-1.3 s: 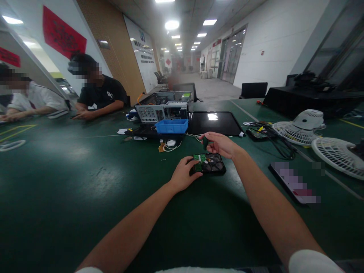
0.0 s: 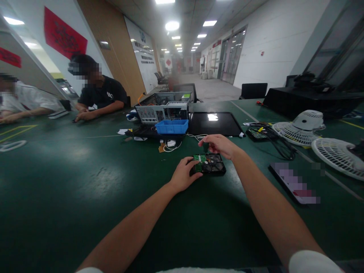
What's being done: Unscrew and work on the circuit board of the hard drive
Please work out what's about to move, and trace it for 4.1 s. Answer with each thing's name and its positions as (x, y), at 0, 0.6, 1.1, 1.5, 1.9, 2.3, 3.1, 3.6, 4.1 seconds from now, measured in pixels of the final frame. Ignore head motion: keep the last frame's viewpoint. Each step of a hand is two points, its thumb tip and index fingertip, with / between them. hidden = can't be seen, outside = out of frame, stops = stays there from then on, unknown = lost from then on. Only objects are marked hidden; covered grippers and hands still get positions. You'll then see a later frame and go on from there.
left hand: (201, 174)/(200, 161) (201, 174)/(200, 161) (201, 174)/(200, 161) (201, 173)/(199, 160) (195, 164)/(197, 159) (194, 166)/(196, 158) stops

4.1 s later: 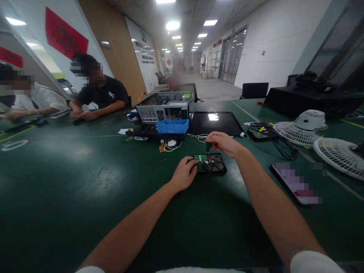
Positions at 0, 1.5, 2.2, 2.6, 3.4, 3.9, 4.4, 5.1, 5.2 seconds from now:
green-handled screwdriver: (208, 147) (207, 146) (207, 147) (207, 146) (208, 145) (210, 143) (212, 142) (217, 139) (218, 139)
left hand: (195, 167)/(200, 160) (196, 166)/(199, 159) (163, 159)/(164, 159) (163, 157)/(164, 158) (194, 154)/(196, 151) (197, 155)/(199, 153) (191, 154)/(194, 152) (213, 175)/(207, 159) (212, 174)/(206, 160)
right hand: (207, 139)/(208, 141) (206, 137)/(203, 143) (204, 137)/(204, 142) (205, 137)/(204, 142) (207, 136)/(205, 140) (209, 134)/(208, 139) (211, 132)/(209, 137) (215, 124)/(213, 131) (215, 125)/(212, 131)

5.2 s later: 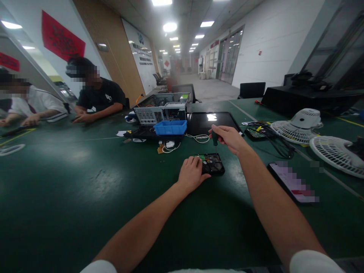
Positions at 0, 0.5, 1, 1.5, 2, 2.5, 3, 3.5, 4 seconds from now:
left hand: (210, 174)/(204, 160) (208, 175)/(204, 162) (205, 173)/(203, 159) (218, 185)/(205, 159) (208, 183)/(206, 159) (211, 185)/(206, 159) stops
right hand: (212, 126)/(209, 131) (205, 142)/(211, 149) (208, 149)/(217, 157) (209, 135)/(210, 139) (208, 134)/(211, 132) (207, 137)/(209, 135) (207, 137)/(209, 135) (207, 137)/(209, 135) (208, 136)/(205, 132)

